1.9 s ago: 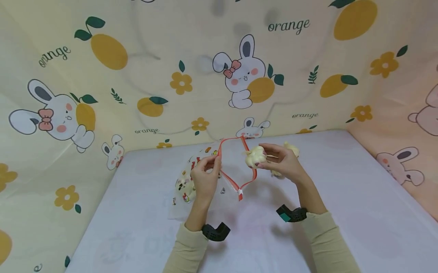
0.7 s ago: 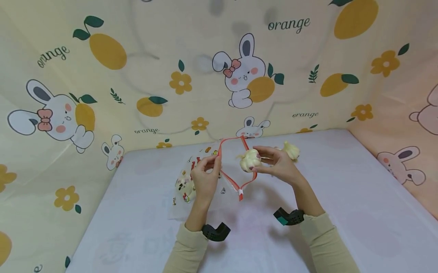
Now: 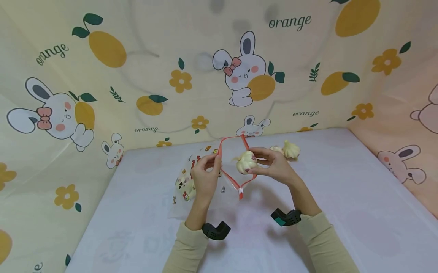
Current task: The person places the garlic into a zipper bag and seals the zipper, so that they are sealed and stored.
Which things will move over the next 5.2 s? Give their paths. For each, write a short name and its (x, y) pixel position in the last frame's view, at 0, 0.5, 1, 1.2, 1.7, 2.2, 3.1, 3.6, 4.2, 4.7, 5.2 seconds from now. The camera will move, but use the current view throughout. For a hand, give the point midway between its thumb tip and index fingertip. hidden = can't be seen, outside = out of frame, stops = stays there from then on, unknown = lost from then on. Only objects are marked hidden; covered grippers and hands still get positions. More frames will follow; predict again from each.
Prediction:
right hand: (253, 160) (250, 163) (248, 164) (249, 165) (252, 162) (263, 156) (283, 154) (286, 157) (286, 159) stops

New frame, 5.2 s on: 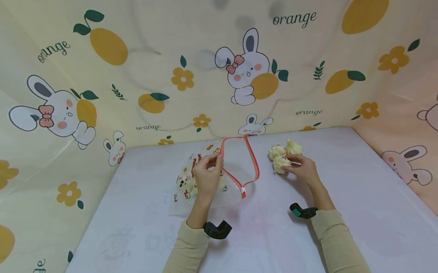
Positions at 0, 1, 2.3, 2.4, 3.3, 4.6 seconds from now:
white garlic bulb: (281, 165) (282, 163) (279, 157) (278, 157) (269, 156) (259, 157)
right hand: (288, 162) (289, 160) (286, 156) (286, 155) (277, 152) (267, 153)

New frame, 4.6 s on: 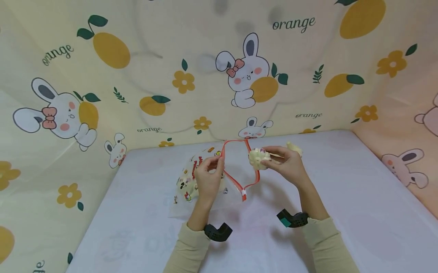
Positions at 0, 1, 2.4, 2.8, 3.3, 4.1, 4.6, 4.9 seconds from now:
white garlic bulb: (259, 159) (247, 165) (237, 173) (232, 181) stops
right hand: (267, 155) (255, 163) (242, 171) (243, 170) (251, 164) (275, 149) (289, 141) (295, 139)

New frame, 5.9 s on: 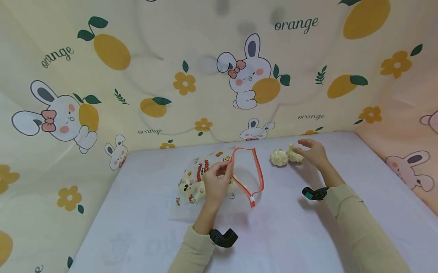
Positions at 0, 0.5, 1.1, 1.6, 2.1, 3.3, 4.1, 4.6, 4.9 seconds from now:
white garlic bulb: (296, 155) (296, 153) (297, 153) (298, 152) (297, 150) (276, 149) (258, 161) (249, 169) (243, 173)
right hand: (299, 145) (298, 148) (300, 148) (305, 145) (307, 145) (288, 146) (268, 156) (259, 162) (251, 168)

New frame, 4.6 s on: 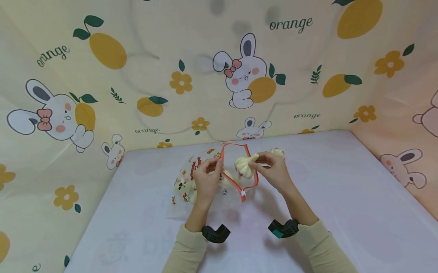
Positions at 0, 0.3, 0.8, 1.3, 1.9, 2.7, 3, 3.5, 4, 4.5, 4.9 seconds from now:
white garlic bulb: (245, 167) (238, 172) (231, 178) stops
right hand: (255, 161) (247, 166) (240, 172) (238, 175) (243, 170) (264, 155) (278, 148) (288, 149) (285, 151) (281, 152) (281, 154)

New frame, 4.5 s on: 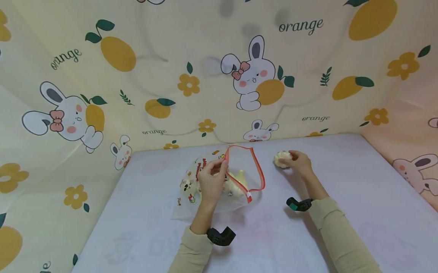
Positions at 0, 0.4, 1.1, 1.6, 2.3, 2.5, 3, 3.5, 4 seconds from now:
white garlic bulb: (283, 159) (282, 159) (283, 158) (280, 159) (274, 156) (273, 156) (267, 155) (259, 159) (252, 162)
right hand: (289, 155) (288, 157) (289, 155) (286, 157) (280, 154) (279, 153) (273, 153) (264, 158) (258, 161)

